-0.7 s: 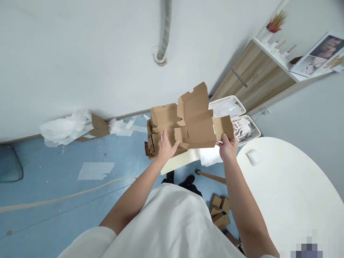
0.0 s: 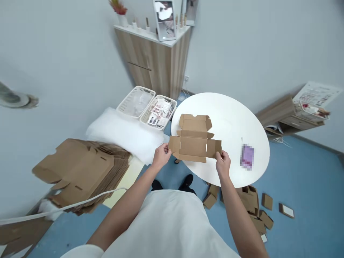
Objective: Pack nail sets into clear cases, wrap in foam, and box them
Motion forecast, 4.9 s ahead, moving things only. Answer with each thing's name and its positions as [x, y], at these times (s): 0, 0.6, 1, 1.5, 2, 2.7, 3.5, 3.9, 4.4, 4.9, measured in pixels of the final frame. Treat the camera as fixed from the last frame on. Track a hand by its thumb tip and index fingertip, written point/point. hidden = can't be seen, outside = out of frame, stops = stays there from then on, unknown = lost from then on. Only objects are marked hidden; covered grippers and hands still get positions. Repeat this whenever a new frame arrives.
brown cardboard box blank: [194, 139] [219, 149] [218, 148] [218, 148] [216, 150] [215, 150] [216, 150] [216, 149] stops
left hand: [170, 151]/[171, 146] [201, 152]/[201, 146] [200, 150]/[200, 142] [209, 164]/[209, 164] [203, 164]/[206, 168] [204, 161]/[206, 164] [207, 164]/[211, 148] [207, 164]/[209, 146] [194, 157]/[191, 148] [201, 155]/[201, 150]
right hand: [218, 153]/[217, 150] [234, 167]/[233, 160] [232, 168]/[235, 160] [233, 163]/[235, 156] [228, 156]/[226, 150] [226, 161]/[223, 152] [220, 164]/[224, 152] [215, 169]/[219, 151] stops

